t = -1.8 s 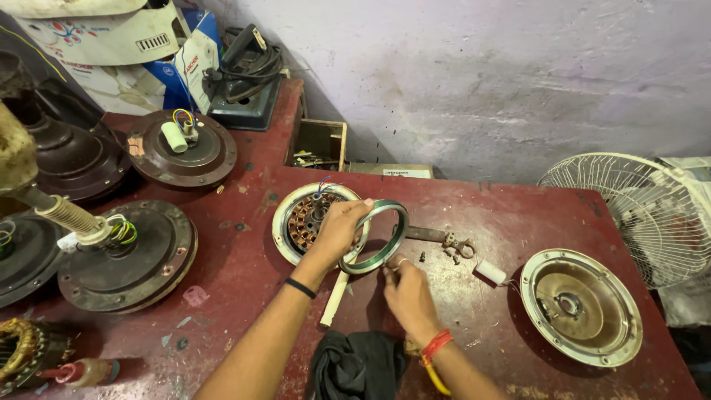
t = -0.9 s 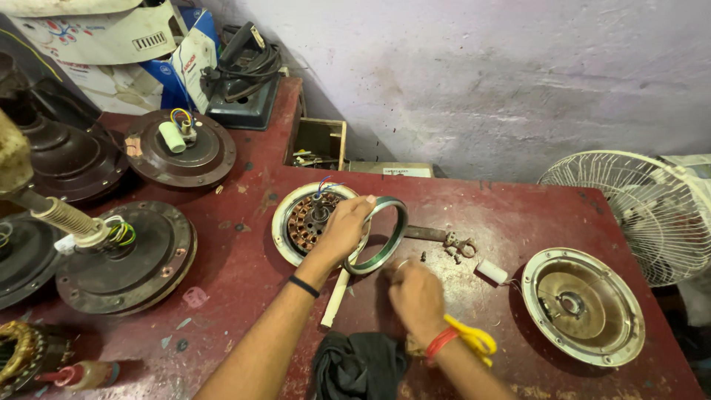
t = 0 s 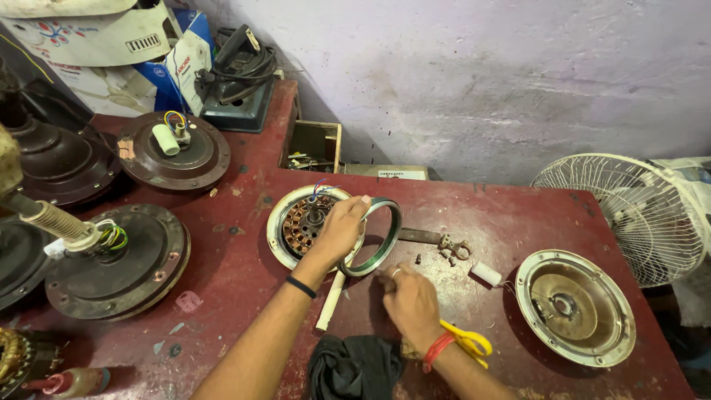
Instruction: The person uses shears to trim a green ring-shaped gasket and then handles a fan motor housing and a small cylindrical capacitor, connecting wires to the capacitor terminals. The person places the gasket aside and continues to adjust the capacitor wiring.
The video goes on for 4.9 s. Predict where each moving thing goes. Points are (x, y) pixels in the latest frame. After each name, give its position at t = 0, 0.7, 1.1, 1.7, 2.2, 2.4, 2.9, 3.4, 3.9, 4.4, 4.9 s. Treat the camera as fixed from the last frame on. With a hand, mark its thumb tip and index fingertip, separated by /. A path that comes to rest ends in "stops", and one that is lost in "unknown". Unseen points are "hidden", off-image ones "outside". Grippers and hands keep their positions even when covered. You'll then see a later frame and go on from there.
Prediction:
yellow-handled shears: (439, 320) (435, 309) (440, 309) (438, 313) (427, 326) (424, 324) (410, 336) (404, 340) (404, 340) (401, 341) (423, 324)
right hand: (390, 279)/(385, 273) (389, 265)/(394, 263) (390, 270)/(387, 265) (392, 272)/(387, 268) (384, 276)/(379, 272) (383, 279)/(379, 275) (376, 280)/(373, 276) (372, 281)/(371, 278) (369, 280)/(370, 278) (369, 279)/(370, 276) (381, 274)/(379, 272)

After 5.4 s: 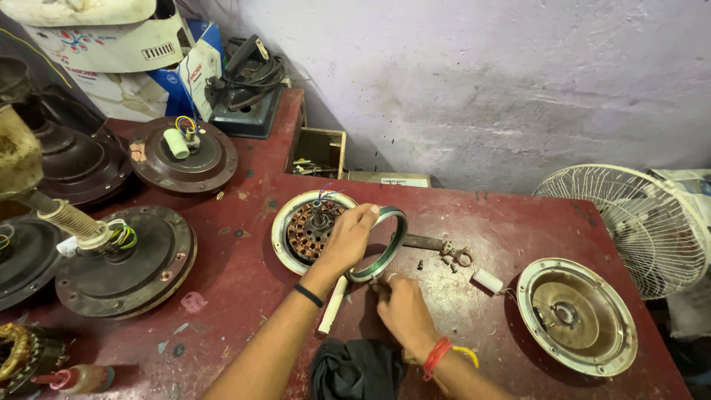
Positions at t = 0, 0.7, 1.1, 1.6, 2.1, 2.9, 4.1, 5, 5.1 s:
yellow-handled shears: (423, 330) (437, 317) (428, 325) (438, 314) (434, 325) (433, 325) (440, 330) (435, 330) (435, 327)
left hand: (375, 206)/(378, 211) (375, 205)/(378, 212) (375, 205)/(378, 210) (375, 206)/(378, 213) (372, 208)/(379, 217) (380, 211)/(370, 216) (383, 217)/(373, 234) (375, 213)/(368, 229) (375, 213)/(368, 229)
right hand: (390, 280)/(383, 274) (395, 283)/(390, 278) (395, 285)/(389, 277) (394, 282)/(392, 278) (393, 282)/(391, 281) (396, 277)/(395, 272) (394, 285)/(395, 284) (394, 281)/(392, 279) (393, 281)/(392, 278)

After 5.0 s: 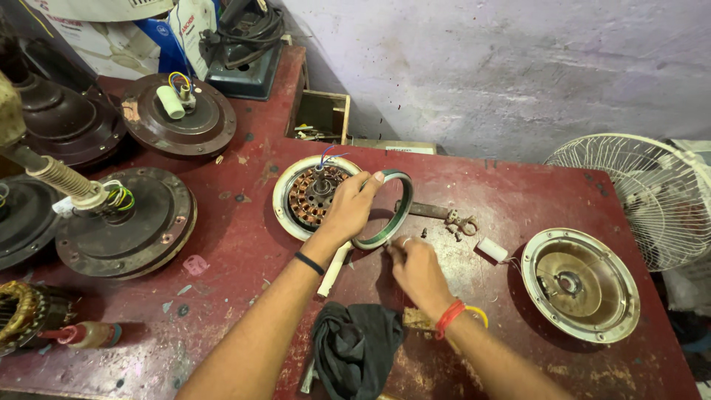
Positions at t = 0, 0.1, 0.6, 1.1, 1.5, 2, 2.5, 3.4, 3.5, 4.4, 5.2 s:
yellow-handled shears: (435, 293) (436, 291) (435, 296) (444, 285) (440, 290) (442, 285) (442, 286) (433, 301) (433, 301) (438, 291) (447, 274)
right hand: (396, 245)/(395, 243) (396, 245)/(395, 242) (398, 250)/(394, 246) (398, 245)/(396, 243) (394, 248)/(393, 244) (397, 245)/(396, 244) (397, 245)/(396, 244) (396, 246)/(395, 254) (401, 246)/(399, 257) (385, 263)/(394, 259) (398, 238)/(399, 235)

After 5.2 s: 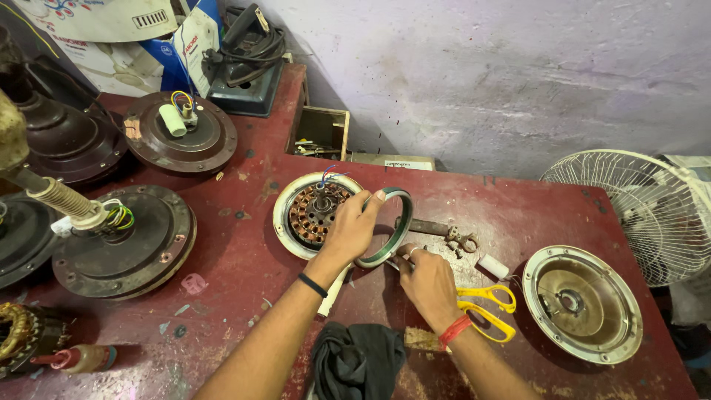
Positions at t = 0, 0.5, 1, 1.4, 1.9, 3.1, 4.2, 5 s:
yellow-handled shears: (449, 296) (444, 298) (447, 296) (437, 306) (442, 304) (445, 308) (440, 312) (430, 328)
right hand: (399, 258)/(400, 255) (397, 260)/(396, 254) (397, 259)/(397, 257) (395, 264)/(391, 258) (397, 266)/(396, 263) (397, 268)/(398, 266) (395, 269)/(395, 268) (383, 291)/(387, 289)

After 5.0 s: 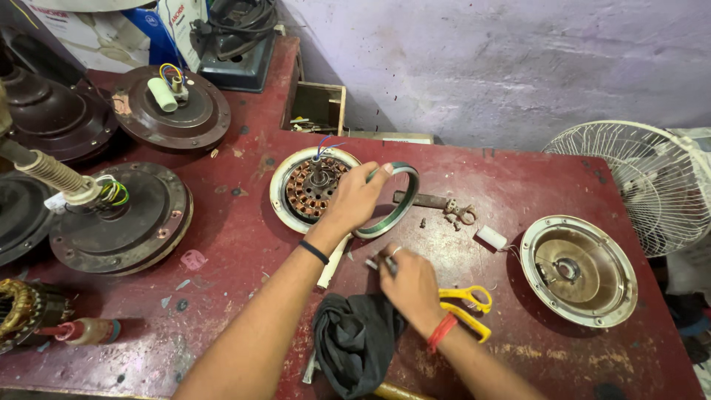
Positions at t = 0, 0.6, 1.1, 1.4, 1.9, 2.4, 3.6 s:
green metal ring gasket: (384, 200) (387, 201) (388, 203) (388, 203) (387, 206) (343, 221) (230, 258)
yellow-handled shears: (429, 293) (431, 278) (427, 286) (426, 287) (420, 294) (420, 311) (420, 311)
open fan housing cover: (578, 271) (578, 271) (578, 271) (578, 271) (578, 271) (578, 271) (271, 300)
left hand: (388, 165)/(375, 183) (392, 168)/(375, 187) (394, 169)/(377, 187) (393, 169)/(378, 187) (394, 175)/(378, 192) (332, 207)/(328, 214) (184, 241)/(184, 245)
right hand: (383, 260)/(386, 258) (386, 241)/(386, 235) (385, 240)/(387, 233) (386, 241)/(388, 237) (380, 248)/(385, 247) (447, 262)/(453, 250) (308, 287)/(310, 274)

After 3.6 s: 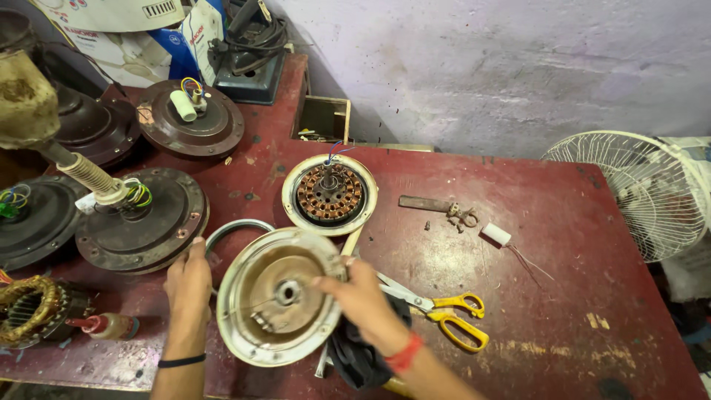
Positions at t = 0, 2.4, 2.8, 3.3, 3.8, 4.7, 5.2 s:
open fan housing cover: (283, 297) (270, 307) stops
cream fan motor housing with green capacitor: hidden hidden (499, 271) (444, 268) (434, 289) (435, 283) (442, 286)
white cylindrical capacitor: (495, 234) (495, 234) (495, 234) (495, 234) (495, 234) (490, 226) (486, 221)
left hand: (201, 239)/(200, 245) (505, 332)/(502, 314) (470, 220)/(483, 224) (401, 234)/(411, 231) (401, 241)/(412, 236) (399, 239)/(407, 234) (406, 241)/(413, 236)

